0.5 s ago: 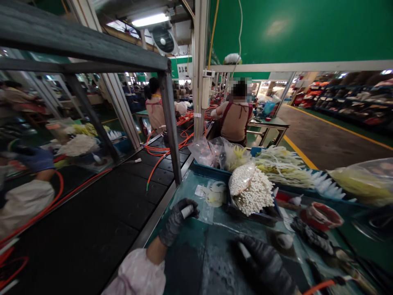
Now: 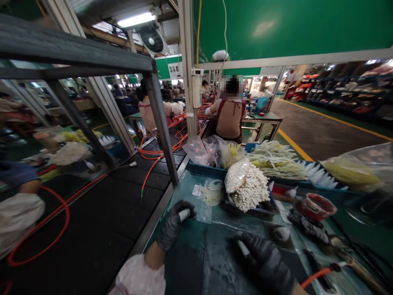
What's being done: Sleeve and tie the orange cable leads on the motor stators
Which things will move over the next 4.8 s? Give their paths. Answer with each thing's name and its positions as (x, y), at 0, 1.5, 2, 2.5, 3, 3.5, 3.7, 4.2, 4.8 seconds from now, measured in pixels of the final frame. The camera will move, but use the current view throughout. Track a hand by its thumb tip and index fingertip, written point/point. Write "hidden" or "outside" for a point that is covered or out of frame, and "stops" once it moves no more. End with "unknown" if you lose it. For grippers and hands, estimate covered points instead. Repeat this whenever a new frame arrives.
left hand: (193, 211)/(190, 208) (198, 211)/(198, 211) stops

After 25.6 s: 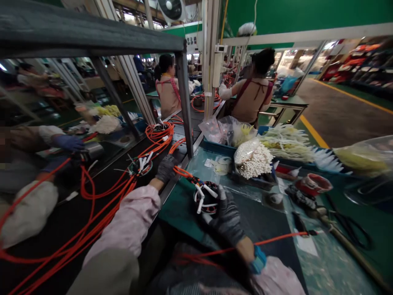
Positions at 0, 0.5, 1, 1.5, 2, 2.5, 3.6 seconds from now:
motor stator with orange cable leads: (208, 200) (213, 202) (219, 205) (217, 209) (219, 206) (218, 211) (218, 206)

